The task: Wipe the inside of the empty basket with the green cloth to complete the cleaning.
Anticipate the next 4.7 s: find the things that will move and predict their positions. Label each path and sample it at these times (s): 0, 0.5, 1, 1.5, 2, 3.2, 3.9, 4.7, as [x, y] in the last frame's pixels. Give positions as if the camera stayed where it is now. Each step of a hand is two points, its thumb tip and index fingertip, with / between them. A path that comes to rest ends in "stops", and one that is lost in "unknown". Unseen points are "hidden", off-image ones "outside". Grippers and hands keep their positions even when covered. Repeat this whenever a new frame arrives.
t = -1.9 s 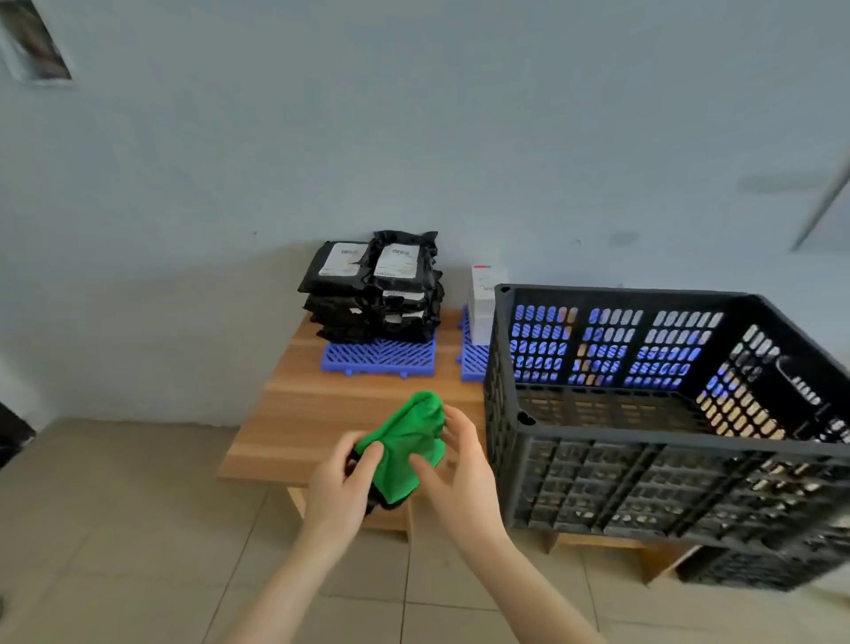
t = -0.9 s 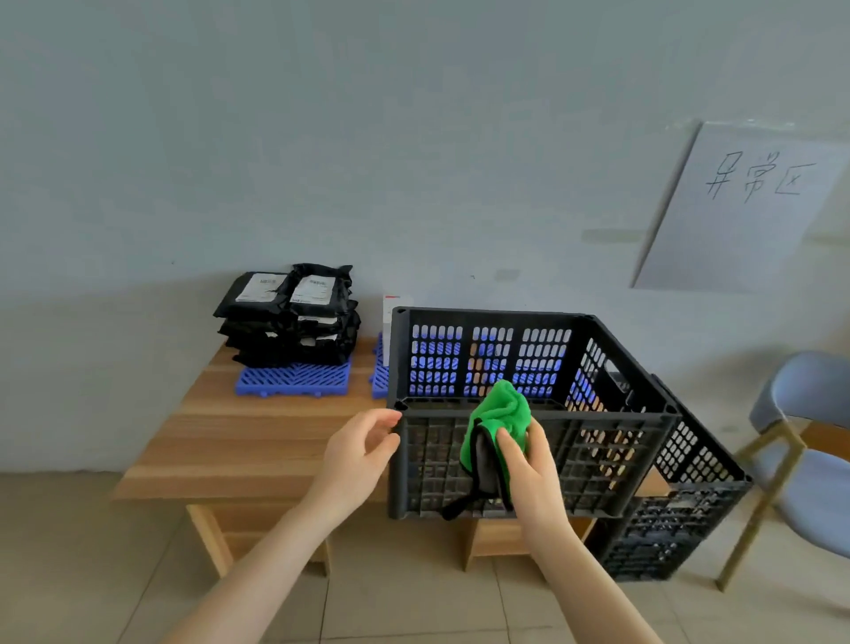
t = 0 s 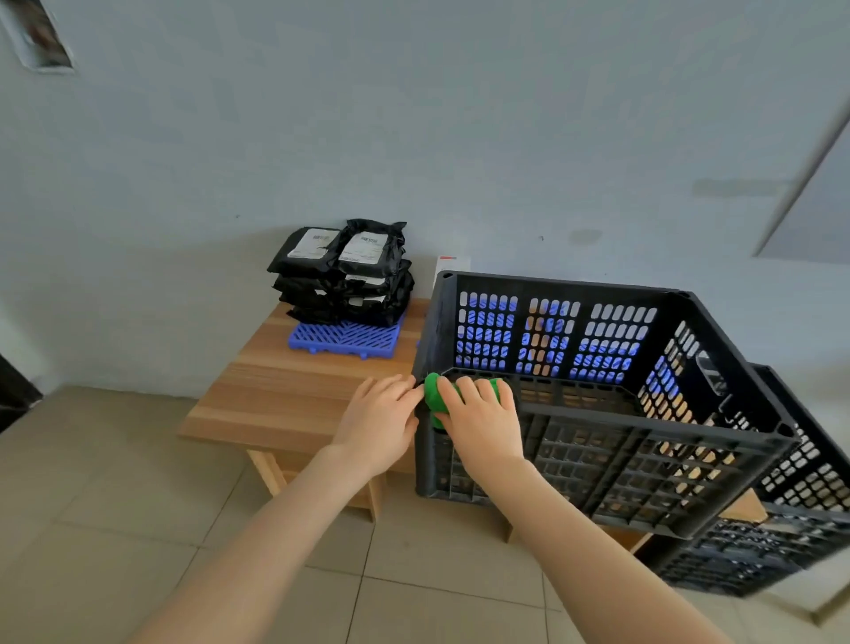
green cloth: [452, 396] [521, 406] [464, 399] [597, 415] [742, 430] [676, 428] [657, 421] [808, 428]
left hand: [414, 410]/[427, 376] [419, 416]/[425, 379] [423, 415]/[428, 373] [462, 446]/[444, 397] [471, 436]/[451, 389] [438, 438]/[455, 401] [417, 426]/[440, 399] [420, 434]/[436, 401]
right hand: [441, 418]/[446, 385] [515, 424]/[519, 393] [463, 417]/[461, 386] [596, 435]/[593, 400] [749, 465]/[739, 417] [675, 449]/[671, 412] [653, 448]/[643, 404] outside/[828, 424]

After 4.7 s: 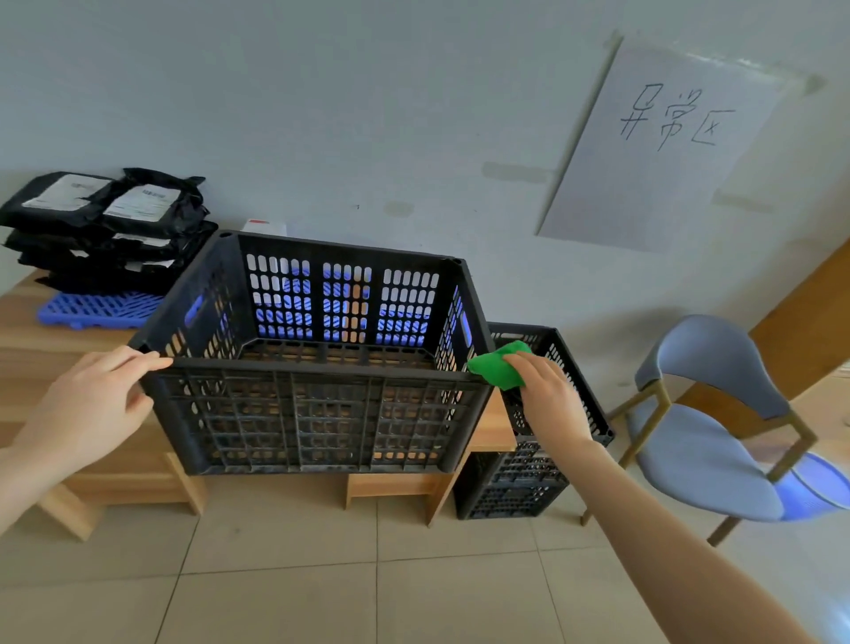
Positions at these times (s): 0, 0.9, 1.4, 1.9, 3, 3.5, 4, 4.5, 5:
green cloth: [502, 365] [370, 373] [187, 362] [289, 367] [195, 366] [205, 370] [195, 348] [161, 297] [152, 326]
left hand: [134, 403]/[158, 365] [123, 397]/[161, 362] [104, 384]/[147, 361] [122, 392]/[156, 362] [89, 388]/[117, 342] [77, 357]/[96, 321] [134, 346]/[137, 327] [145, 342]/[145, 328] [159, 346]/[148, 351]
right hand: [527, 394]/[513, 360] [381, 391]/[378, 357] [196, 384]/[200, 353] [305, 390]/[300, 353] [217, 391]/[207, 352] [233, 405]/[195, 359] [218, 350]/[180, 324] [194, 313]/[148, 283] [185, 351]/[131, 326]

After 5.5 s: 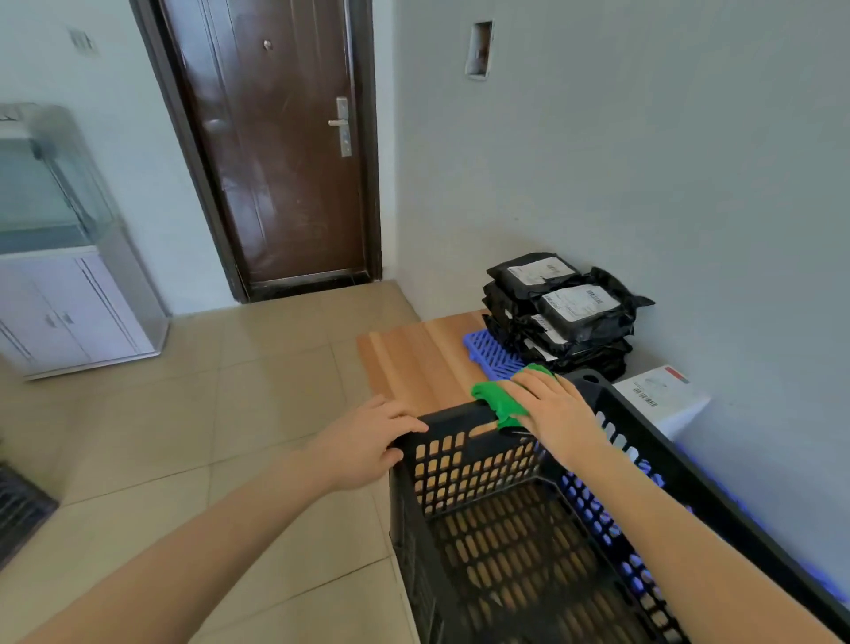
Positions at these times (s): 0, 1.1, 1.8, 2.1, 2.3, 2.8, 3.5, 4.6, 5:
green cloth: [509, 400] [433, 422] [542, 390] [453, 417] [424, 426] [520, 399] [419, 427] [573, 376] [648, 438]
left hand: [404, 444]/[431, 420] [402, 452]/[418, 419] [404, 448]/[423, 429] [406, 448]/[425, 413] [401, 453]/[414, 424] [404, 451]/[414, 422] [405, 452]/[417, 404] [542, 392]/[562, 375] [576, 411]/[600, 388]
right hand: [520, 435]/[505, 391] [435, 443]/[424, 410] [546, 399]/[536, 370] [455, 431]/[445, 396] [427, 444]/[417, 415] [526, 414]/[516, 378] [424, 447]/[414, 413] [583, 390]/[591, 352] [634, 476]/[664, 443]

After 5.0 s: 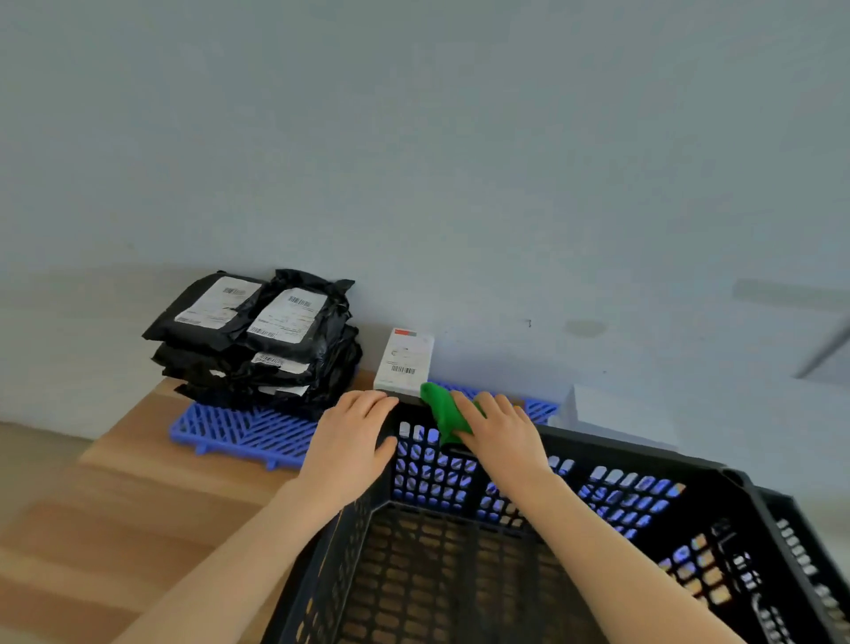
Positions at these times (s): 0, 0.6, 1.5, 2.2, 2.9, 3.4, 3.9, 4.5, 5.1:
green cloth: [449, 413] [461, 417] [516, 427] [405, 405] [581, 442] [687, 463] [756, 488] [814, 587] [758, 498]
left hand: [391, 442]/[393, 402] [393, 438]/[385, 381] [386, 436]/[392, 385] [374, 449]/[390, 396] [444, 456]/[452, 415] [622, 498]/[641, 457] [628, 519]/[647, 483] [650, 511]/[678, 468] [595, 497]/[628, 457]
right hand: [462, 454]/[462, 408] [455, 431]/[463, 390] [508, 441]/[519, 413] [408, 415]/[409, 382] [579, 453]/[575, 414] [695, 475]/[694, 447] [760, 518]/[788, 485] outside [755, 528]/[789, 502]

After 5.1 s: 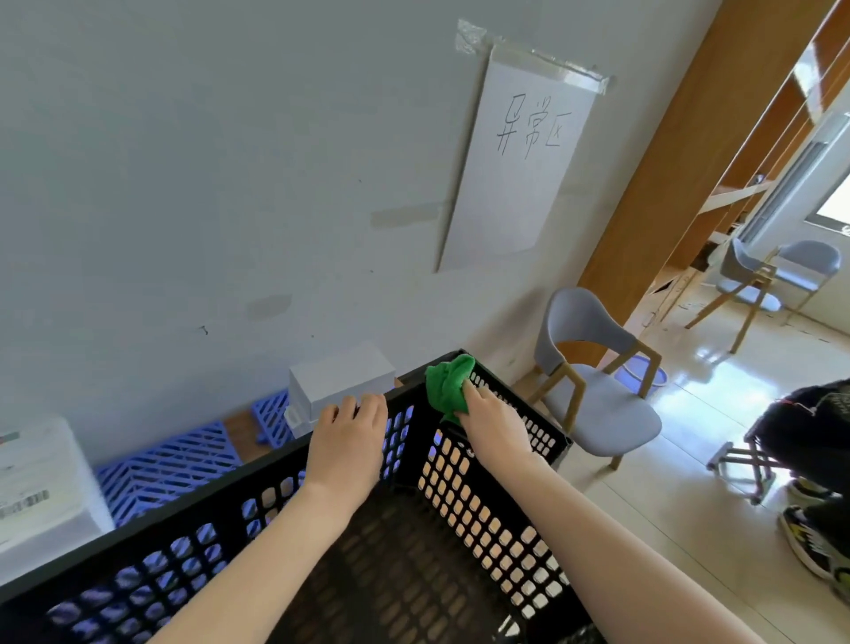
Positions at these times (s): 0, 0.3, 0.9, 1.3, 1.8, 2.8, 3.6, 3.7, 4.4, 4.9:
green cloth: [450, 385] [434, 359] [621, 464] [573, 508] [481, 425] [580, 510] [448, 392] [462, 404] [595, 503] [383, 481]
left hand: [353, 472]/[360, 415] [377, 451]/[371, 422] [429, 421]/[433, 372] [427, 429]/[432, 376] [422, 443]/[434, 387] [416, 451]/[431, 406] [419, 442]/[427, 412] [418, 444]/[427, 413] [422, 452]/[437, 429] [246, 511]/[272, 464]
right hand: [457, 409]/[465, 376] [444, 369]/[440, 355] [623, 455]/[637, 454] [561, 518]/[565, 475] [472, 425]/[495, 413] [573, 523]/[580, 491] [446, 400]/[460, 382] [460, 414]/[472, 395] [595, 514]/[593, 484] [373, 490]/[358, 435]

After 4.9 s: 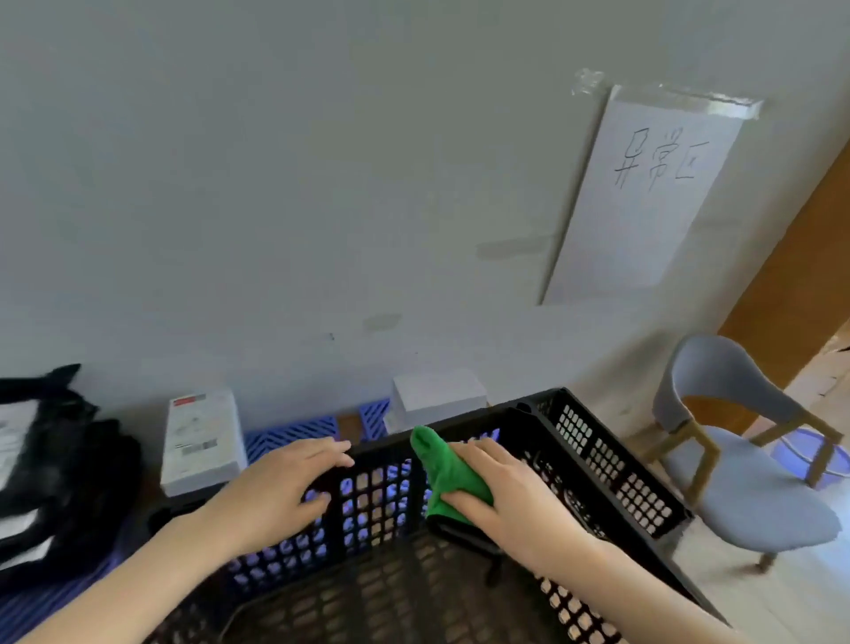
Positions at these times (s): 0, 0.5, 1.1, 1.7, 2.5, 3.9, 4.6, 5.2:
green cloth: [452, 485] [268, 550] [179, 577] [218, 640] outside outside outside outside
left hand: [338, 487]/[362, 453] [183, 571]/[171, 511] [201, 569]/[172, 514] [206, 561]/[175, 522] [213, 557]/[172, 515] [208, 559]/[162, 518] [192, 567]/[160, 519] [191, 569]/[163, 518]
right hand: [441, 490]/[434, 439] [263, 553]/[260, 507] [164, 616]/[162, 561] outside/[215, 619] outside/[220, 627] outside outside outside

